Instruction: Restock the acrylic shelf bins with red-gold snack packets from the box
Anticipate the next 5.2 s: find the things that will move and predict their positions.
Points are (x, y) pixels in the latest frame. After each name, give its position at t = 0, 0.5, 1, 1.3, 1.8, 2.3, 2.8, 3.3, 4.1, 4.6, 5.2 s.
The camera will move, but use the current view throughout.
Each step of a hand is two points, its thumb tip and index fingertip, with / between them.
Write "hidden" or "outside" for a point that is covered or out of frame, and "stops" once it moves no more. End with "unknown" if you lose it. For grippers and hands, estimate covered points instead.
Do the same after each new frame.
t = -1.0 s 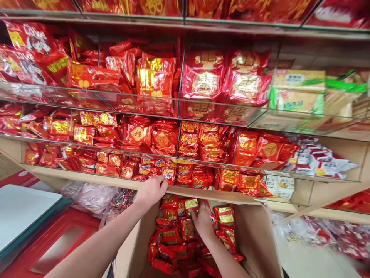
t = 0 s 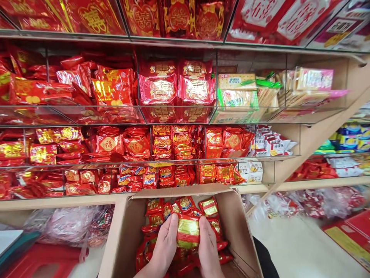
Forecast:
red-gold snack packet: (188, 231) (192, 221) (191, 220) (198, 208) (176, 180) (170, 181) (170, 181) (168, 181) hidden hidden hidden
left hand: (179, 216)/(185, 218) (177, 207)/(190, 211) (191, 224)/(185, 195) (168, 209)/(172, 197) (147, 188)/(146, 195) (148, 188)/(147, 194) (147, 188)/(147, 195) (147, 189)/(146, 196) (150, 190)/(148, 196) (152, 193)/(146, 199) (190, 224)/(187, 208)
right hand: (203, 218)/(193, 217) (205, 224)/(199, 217) (204, 227)/(204, 208) (204, 217)/(204, 207) (178, 181)/(177, 178) (169, 180)/(172, 176) (171, 180)/(173, 177) (171, 180)/(172, 178) (212, 257)/(212, 228) (218, 238)/(218, 228) (217, 220)/(210, 223)

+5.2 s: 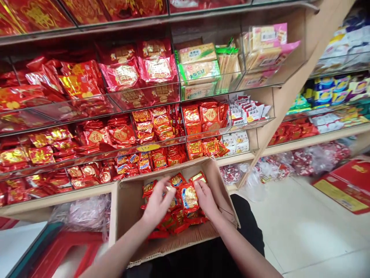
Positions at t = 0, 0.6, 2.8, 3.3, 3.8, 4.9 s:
red-gold snack packet: (189, 197) (177, 191) hidden hidden hidden hidden
red-gold snack packet: (198, 179) (198, 179) (198, 179) (198, 179) (195, 182) (197, 188)
left hand: (171, 188)/(170, 178) (169, 185)/(169, 191) (139, 174)/(140, 178) (136, 173)/(138, 178) stops
right hand: (196, 183)/(192, 188) (183, 194)/(182, 190) unknown

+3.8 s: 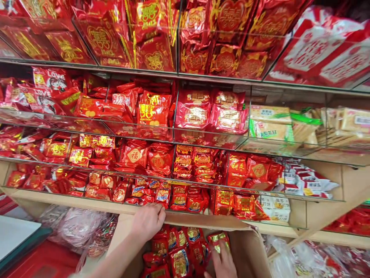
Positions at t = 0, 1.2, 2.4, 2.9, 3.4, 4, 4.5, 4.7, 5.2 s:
red-gold snack packet: (219, 242) (217, 251) hidden hidden (205, 266) (205, 258) (200, 260) (204, 270) (220, 252)
right hand: (213, 268)/(212, 243) (220, 254)/(225, 243) unknown

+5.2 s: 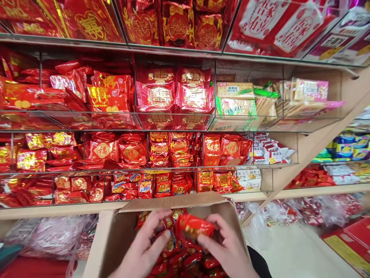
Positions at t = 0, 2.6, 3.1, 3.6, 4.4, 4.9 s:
left hand: (166, 231)/(172, 214) (139, 204)/(139, 209) (139, 204)/(139, 209) (138, 203)/(138, 207) (139, 206)/(139, 211) (152, 226)/(156, 212)

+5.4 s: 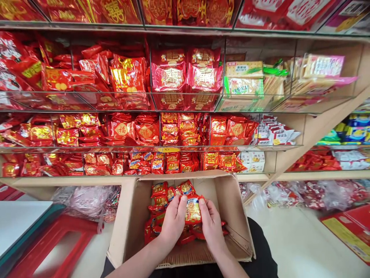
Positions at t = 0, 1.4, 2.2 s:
red-gold snack packet: (193, 210) (195, 198) (194, 206)
left hand: (186, 198)/(189, 203) (189, 198)/(187, 199) (187, 208)/(180, 210)
right hand: (202, 202)/(197, 203) (205, 205)/(206, 205) (199, 214)/(201, 204)

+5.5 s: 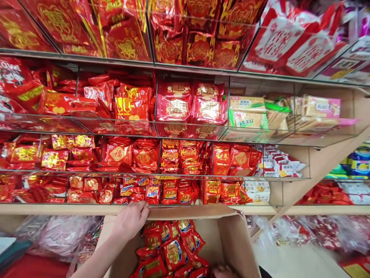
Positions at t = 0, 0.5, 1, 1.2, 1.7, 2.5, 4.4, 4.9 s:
red-gold snack packet: hidden hidden hidden (211, 264) (204, 256) (199, 199) hidden hidden
left hand: (146, 205)/(145, 211) (146, 205)/(145, 212) (147, 204)/(148, 204) (162, 210)/(167, 200) (200, 232)/(198, 245) (156, 197)/(152, 205) (152, 196)/(150, 204) (153, 200)/(152, 203)

